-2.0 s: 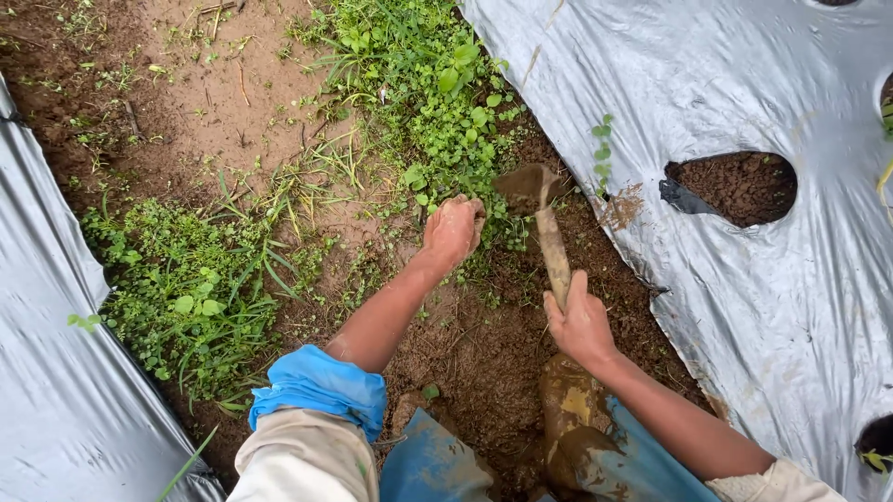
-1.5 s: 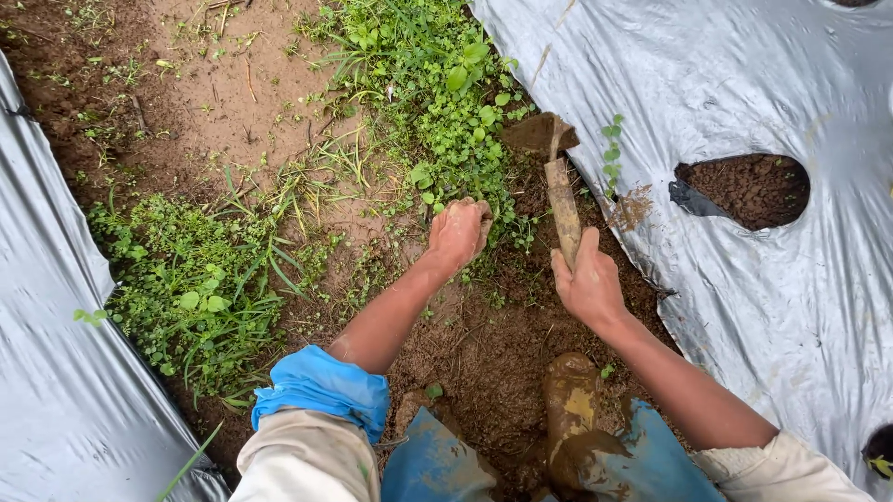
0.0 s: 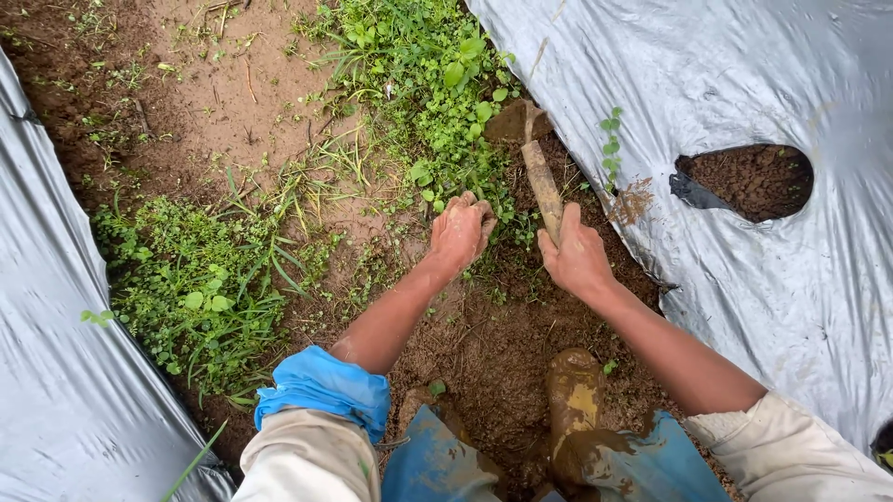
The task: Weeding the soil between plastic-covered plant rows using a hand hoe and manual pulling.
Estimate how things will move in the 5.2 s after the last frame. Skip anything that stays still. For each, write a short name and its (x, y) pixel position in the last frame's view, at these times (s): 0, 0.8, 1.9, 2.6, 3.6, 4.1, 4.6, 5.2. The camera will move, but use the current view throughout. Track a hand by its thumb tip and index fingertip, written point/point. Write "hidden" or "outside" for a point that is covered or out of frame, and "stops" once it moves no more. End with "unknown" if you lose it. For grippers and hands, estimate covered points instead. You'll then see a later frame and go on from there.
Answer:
hand hoe with wooden handle: (536, 162) (537, 237) (551, 198) (552, 256) (540, 199) (539, 224) (539, 231) (544, 221)
left hand: (469, 233)/(466, 234) (472, 234)/(466, 235) (460, 230)/(451, 232) (445, 228)/(434, 231) (443, 230)/(430, 233) (445, 233)/(432, 236) (447, 239)/(435, 244) (445, 242)/(433, 248)
right hand: (544, 234)/(553, 230) (546, 297)/(551, 298) (552, 274)/(560, 269) (554, 322)/(565, 313) (541, 273)/(551, 273) (545, 288)/(552, 285) stops

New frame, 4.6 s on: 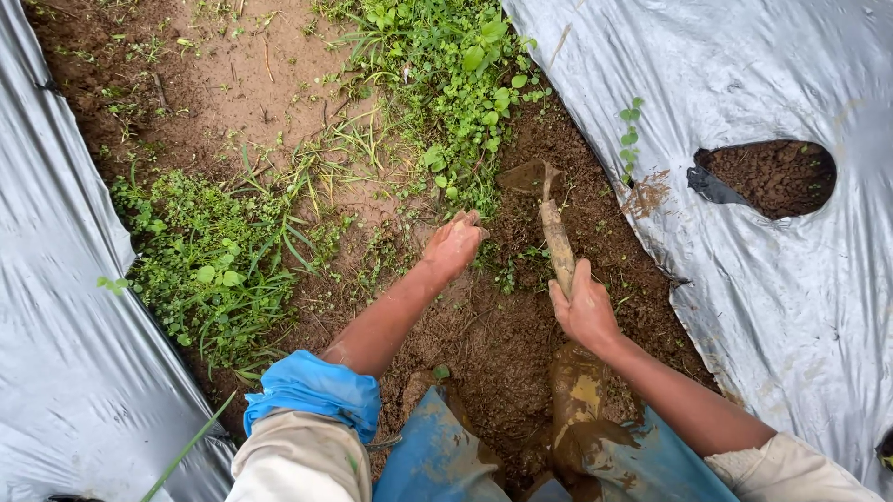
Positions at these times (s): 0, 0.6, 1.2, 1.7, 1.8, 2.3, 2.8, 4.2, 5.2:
hand hoe with wooden handle: (551, 218) (557, 207) (554, 217) (560, 204) (547, 227) (543, 241) (543, 202) (522, 182) (557, 196)
left hand: (458, 224)/(446, 228) (456, 227)/(444, 232) (447, 227)/(437, 233) (444, 228)/(444, 228) (444, 228)/(445, 228) (441, 228)/(446, 229) (446, 232)/(454, 233) (463, 244)/(470, 243) (485, 258)/(488, 251)
right hand: (553, 286)/(563, 282) (555, 279)/(564, 278) (558, 284)/(568, 282) (554, 281)/(564, 276) (552, 293)/(559, 291) (545, 309)/(555, 303) (543, 270)/(552, 265) (531, 244)/(538, 241) (548, 268)/(558, 266)

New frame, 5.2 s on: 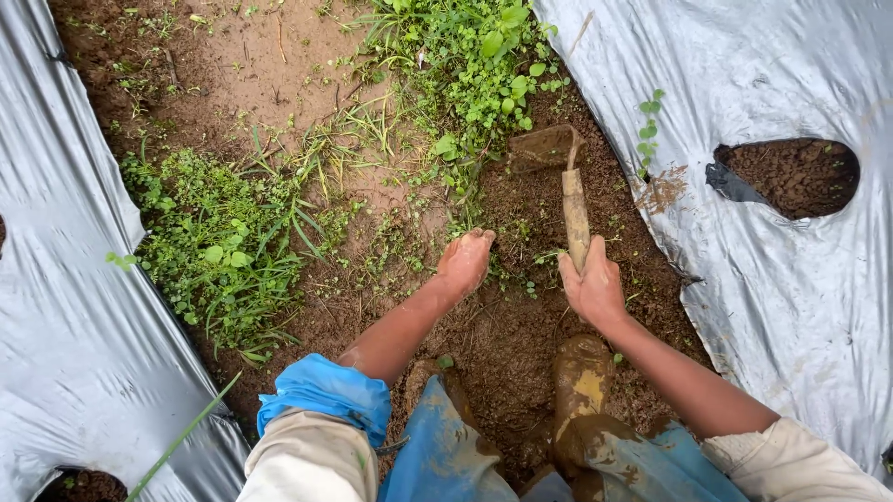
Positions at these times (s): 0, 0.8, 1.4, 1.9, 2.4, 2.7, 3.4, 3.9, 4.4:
hand hoe with wooden handle: (572, 188) (553, 281) (582, 256) (580, 275) (617, 264) (593, 300) (580, 233) (569, 231) (557, 235)
left hand: (494, 248)/(496, 242) (503, 280)/(502, 267) (519, 301)/(517, 281) (523, 308)/(521, 284) (520, 312)/(519, 286) (518, 309)/(515, 282) (487, 312)/(485, 298) (491, 314)/(486, 301) (502, 310)/(485, 298)
right hand: (560, 261)/(570, 259) (565, 345)/(570, 343) (584, 324)/(599, 321) (587, 339)/(598, 336) (613, 333)/(621, 334) (595, 365)/(604, 366) (575, 306)/(585, 305) (567, 300)/(576, 299) (560, 302)/(569, 299)

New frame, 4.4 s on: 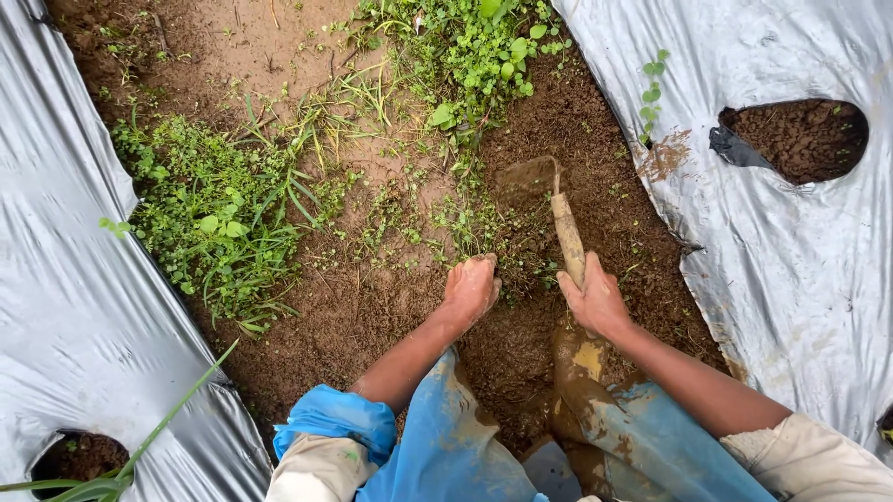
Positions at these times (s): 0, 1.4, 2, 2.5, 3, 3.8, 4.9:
hand hoe with wooden handle: (562, 211) (569, 219) (592, 229) (592, 246) (562, 270) (573, 218) (568, 223)
left hand: (505, 288)/(488, 277) (497, 292)/(491, 282) (497, 292)/(491, 282) (509, 294)/(488, 275) (480, 291)/(470, 277) (464, 295)/(469, 292) (467, 290)/(473, 287)
right hand: (564, 278)/(574, 276) (573, 283)/(585, 278) (594, 296)/(605, 295) (600, 320)/(609, 316) (580, 342)/(585, 338) (581, 284)/(592, 280) (586, 285)/(589, 290)

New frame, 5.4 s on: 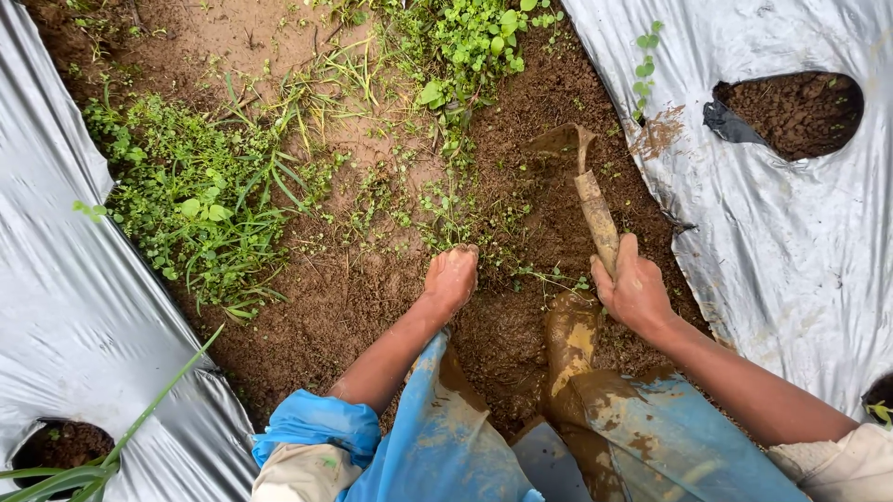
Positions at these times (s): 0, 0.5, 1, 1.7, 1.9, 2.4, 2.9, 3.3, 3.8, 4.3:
hand hoe with wooden handle: (590, 191) (580, 208) (590, 190) (569, 233) (543, 239) (550, 171) (535, 157) (524, 159) (521, 175) (547, 179)
left hand: (462, 273)/(467, 268) (464, 276)/(467, 270) (463, 272)/(467, 268) (466, 272)/(468, 270) (464, 267)/(459, 262) (462, 274)/(464, 267) (477, 275)/(458, 262) stops
right hand: (594, 264)/(612, 260) (592, 277)/(607, 272) (593, 261)/(605, 258) (574, 304)/(583, 298) (557, 310)/(564, 304) (555, 245)/(564, 241) (541, 229)/(551, 225) (533, 231)/(542, 224) (539, 247)/(547, 238) (553, 252)/(563, 245)

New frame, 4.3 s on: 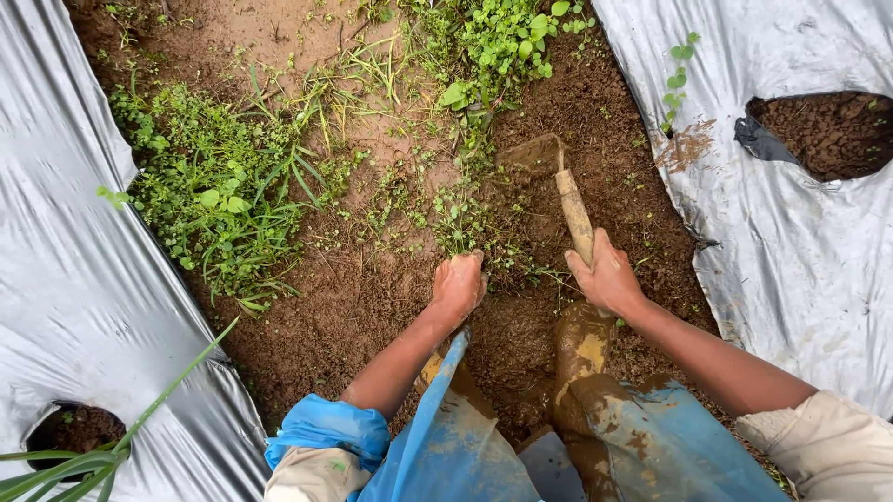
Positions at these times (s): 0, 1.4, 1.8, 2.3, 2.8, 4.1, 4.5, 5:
hand hoe with wooden handle: (568, 188) (537, 243) (527, 212) (552, 138) (548, 134) (552, 144) (553, 124) (551, 132)
left hand: (489, 282)/(475, 269) (479, 277)/(474, 267) (459, 254)/(455, 245) (446, 210)/(445, 212) (462, 150)/(459, 143) (468, 159)/(453, 156) (476, 171)/(467, 166) (479, 182)/(476, 177)
right hand: (570, 263)/(580, 256) (541, 311)/(551, 306) (533, 276)/(541, 271) (553, 208)/(564, 203) (560, 199)/(562, 201) (551, 214)/(561, 208) (551, 190)/(562, 187) (550, 199)/(563, 194)

